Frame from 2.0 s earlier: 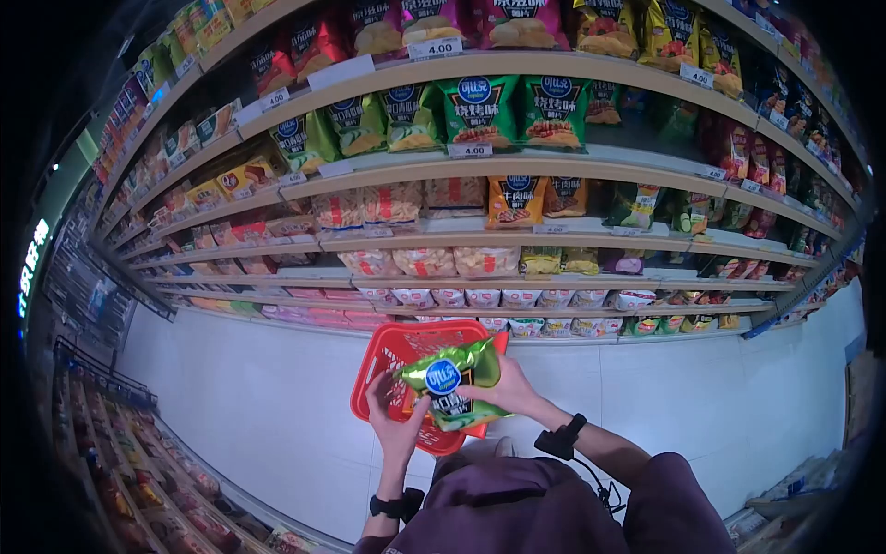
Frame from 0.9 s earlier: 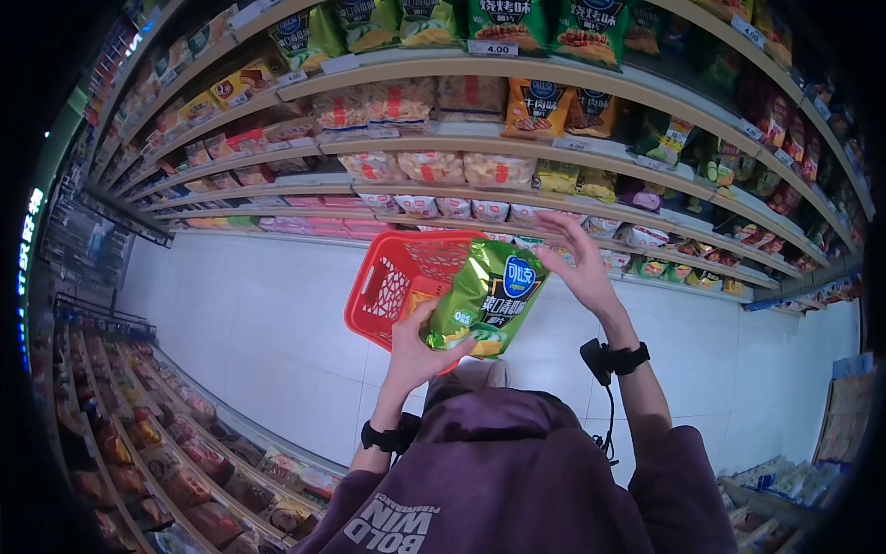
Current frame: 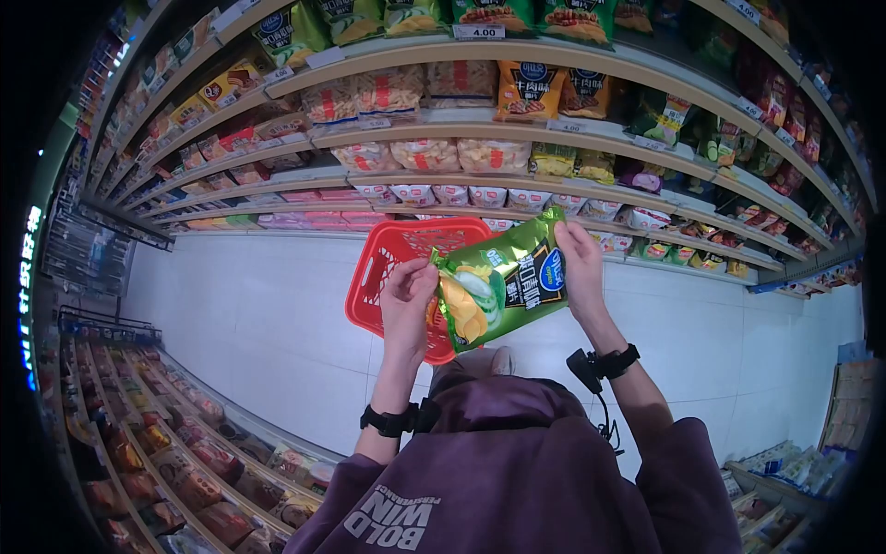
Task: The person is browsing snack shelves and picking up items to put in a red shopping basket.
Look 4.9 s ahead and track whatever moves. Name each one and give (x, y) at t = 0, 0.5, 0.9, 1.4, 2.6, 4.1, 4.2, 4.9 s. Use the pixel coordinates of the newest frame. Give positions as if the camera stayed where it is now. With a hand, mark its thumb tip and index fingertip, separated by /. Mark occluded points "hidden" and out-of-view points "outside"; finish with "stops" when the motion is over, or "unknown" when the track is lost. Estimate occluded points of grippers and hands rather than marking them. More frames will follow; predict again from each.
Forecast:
light green cucumber chip bag: (500, 283) (505, 295) (497, 295) (497, 293) (483, 308) (465, 300) (466, 298) (484, 288)
left hand: (430, 271)/(427, 264) (447, 285)/(449, 268) (440, 291)/(438, 272) (442, 286)/(433, 274) (395, 281)/(401, 287) (394, 291)/(406, 300) (401, 295)/(416, 307) (416, 298)/(421, 302)
right hand: (560, 228)/(546, 230) (560, 237)/(548, 241) (552, 238)/(545, 239) (559, 236)/(556, 243) (550, 237)/(543, 247) (527, 260)/(524, 274) (528, 259)/(524, 272) (545, 254)/(546, 258)

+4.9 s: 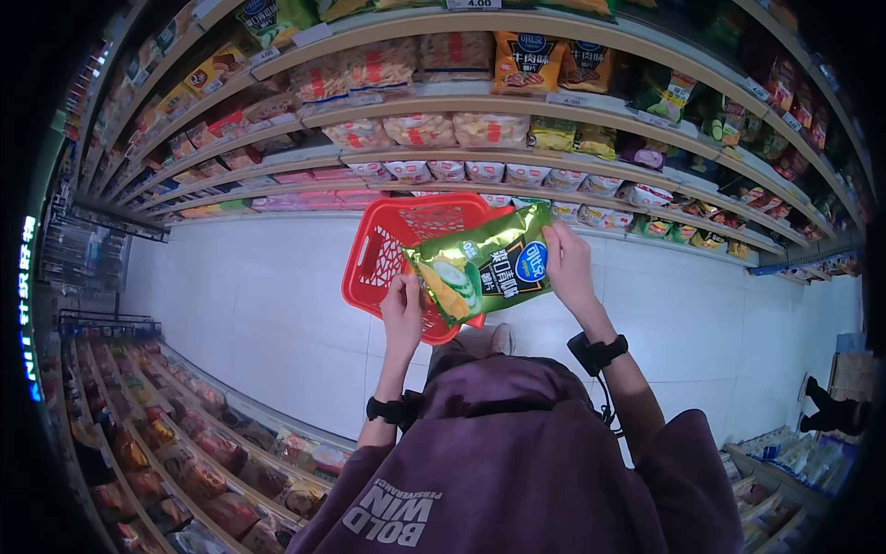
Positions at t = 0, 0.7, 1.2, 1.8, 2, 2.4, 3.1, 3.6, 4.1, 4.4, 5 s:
light green cucumber chip bag: (483, 267) (480, 289) (457, 273) (464, 245) (495, 234) (482, 263) (475, 266) (495, 282) (478, 282) (463, 286) (433, 277)
left hand: (412, 278)/(417, 282) (489, 319)/(467, 270) (459, 293)/(447, 267) (448, 282)/(431, 250) (471, 293)/(467, 270) (467, 288)/(453, 256) (479, 296)/(459, 263) (470, 299)/(463, 277) (462, 300)/(450, 270) (442, 280)/(431, 268) (399, 275)/(441, 269)
right hand: (546, 231)/(548, 235) (493, 257)/(499, 243) (479, 293)/(497, 257) (460, 307)/(493, 241) (482, 279)/(508, 233) (507, 281)/(497, 263) (491, 294)/(503, 258) (529, 258)/(506, 257) (515, 266)/(506, 262) (506, 275)/(501, 262) (480, 318)/(467, 281)

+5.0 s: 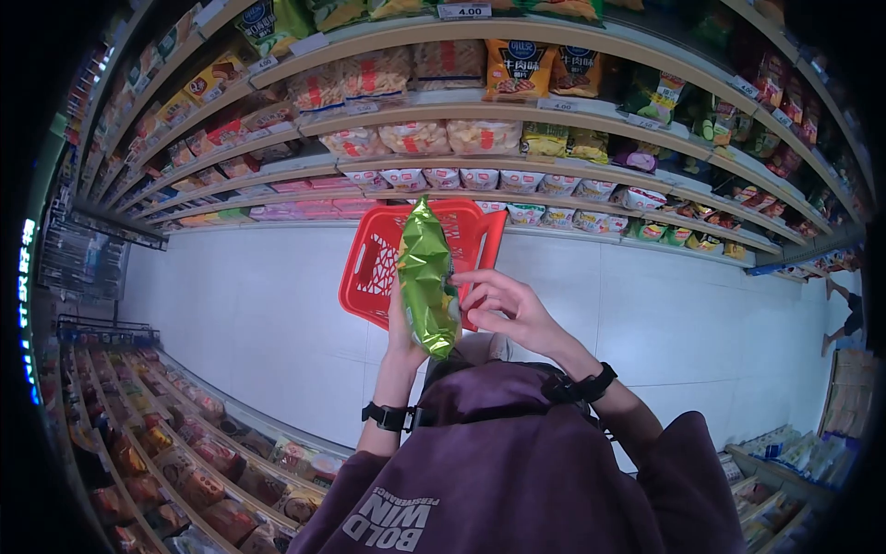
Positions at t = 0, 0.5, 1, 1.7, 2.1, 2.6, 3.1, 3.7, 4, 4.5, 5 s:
light green cucumber chip bag: (426, 280) (463, 295) (481, 304) (468, 287) (466, 257) (522, 218) (523, 244) (437, 317) (407, 276) (368, 352) (277, 347)
left hand: (393, 277)/(434, 272) (444, 296)/(432, 280) (480, 328)/(471, 298) (471, 313)/(453, 285) (466, 305)/(436, 266) (448, 308)/(442, 284) (445, 295)/(449, 280) (445, 346)/(436, 320) (375, 342)/(380, 322) (372, 373)/(366, 343) (274, 363)/(279, 348)
right hand: (471, 316)/(458, 281) (473, 318)/(481, 276) (492, 312)/(484, 292) (488, 296)/(500, 265) (464, 327)/(488, 252) (543, 242)/(538, 226) (545, 268)/(536, 245) (441, 335)/(455, 288) (409, 297)/(426, 268) (376, 371)/(386, 333) (462, 319)/(489, 292)

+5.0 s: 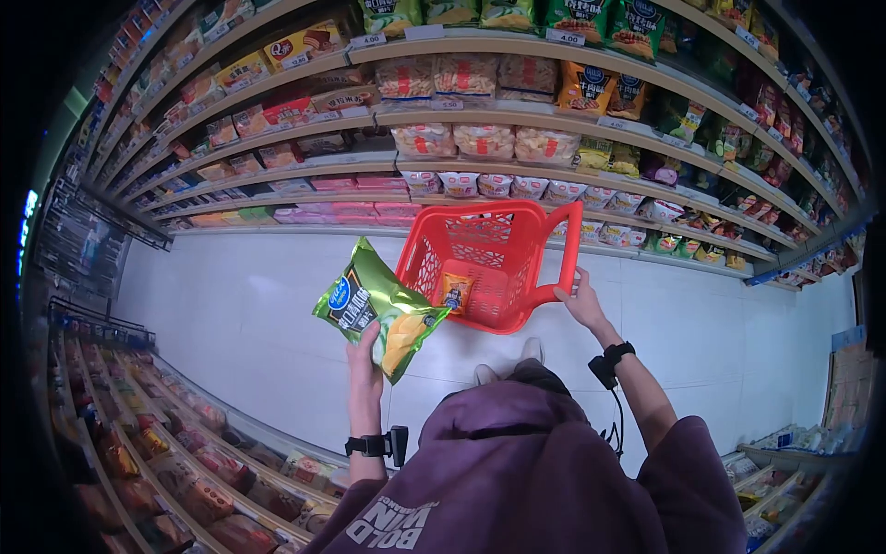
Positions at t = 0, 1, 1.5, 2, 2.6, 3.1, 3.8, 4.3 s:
light green cucumber chip bag: (377, 309) (388, 332) (393, 334) (402, 332) (412, 330) (486, 274) (544, 165) (534, 155)
red shopping basket: (482, 266) (427, 257) (405, 258) (400, 255) (403, 248) (403, 248) (407, 231) (401, 226)
left hand: (375, 325)/(373, 313) (394, 350)/(379, 336) (401, 351)/(385, 337) unknown
right hand: (557, 290)/(576, 267) (470, 274)/(504, 253) (447, 276)/(481, 248) (441, 265)/(471, 248) (452, 295)/(459, 287) (511, 252)/(494, 264) (550, 179)/(550, 167) (541, 166)/(541, 156)

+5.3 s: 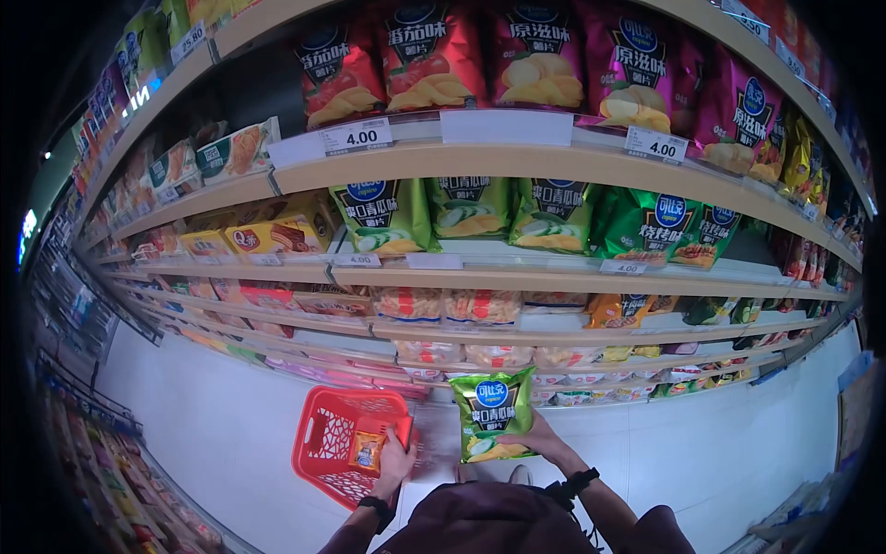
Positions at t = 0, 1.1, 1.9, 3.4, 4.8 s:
light green cucumber chip bag: (494, 414) (437, 392) (448, 388) (446, 393) (477, 235)
left hand: (414, 444)/(392, 424) (431, 420)/(425, 407) (439, 414)/(432, 401) (438, 418)/(432, 405) (448, 363)/(440, 326)
right hand: (499, 441)/(506, 407) (543, 243)/(562, 192) (548, 226)/(540, 205) (543, 240)/(544, 222) (483, 262)/(504, 215)

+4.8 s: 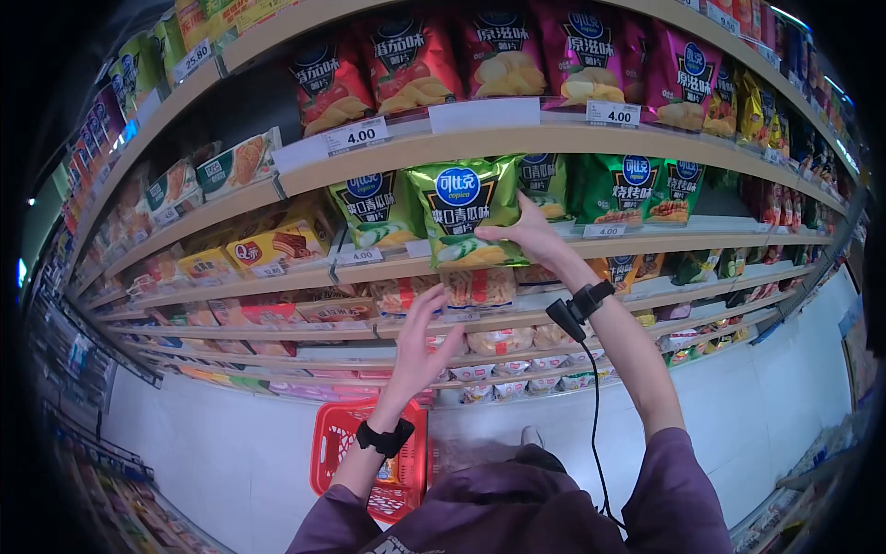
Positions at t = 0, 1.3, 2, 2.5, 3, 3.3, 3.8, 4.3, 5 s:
light green cucumber chip bag: (469, 212) (461, 198) (457, 197) (452, 198) stops
left hand: (460, 330)/(448, 295) (430, 231)/(410, 206) (401, 206)/(360, 193) (334, 189)/(349, 215) (328, 196)/(338, 200) (338, 201)/(328, 199) (389, 213)/(359, 179) (390, 236)/(365, 200) (392, 248)/(366, 213)
right hand: (479, 232)/(491, 193) (474, 208)/(496, 171) (476, 187)/(506, 166) (471, 174)/(485, 193) (457, 227)/(439, 192) (443, 225)/(428, 189) (438, 227)/(420, 192) (479, 219)/(485, 178) (513, 227)/(523, 197)

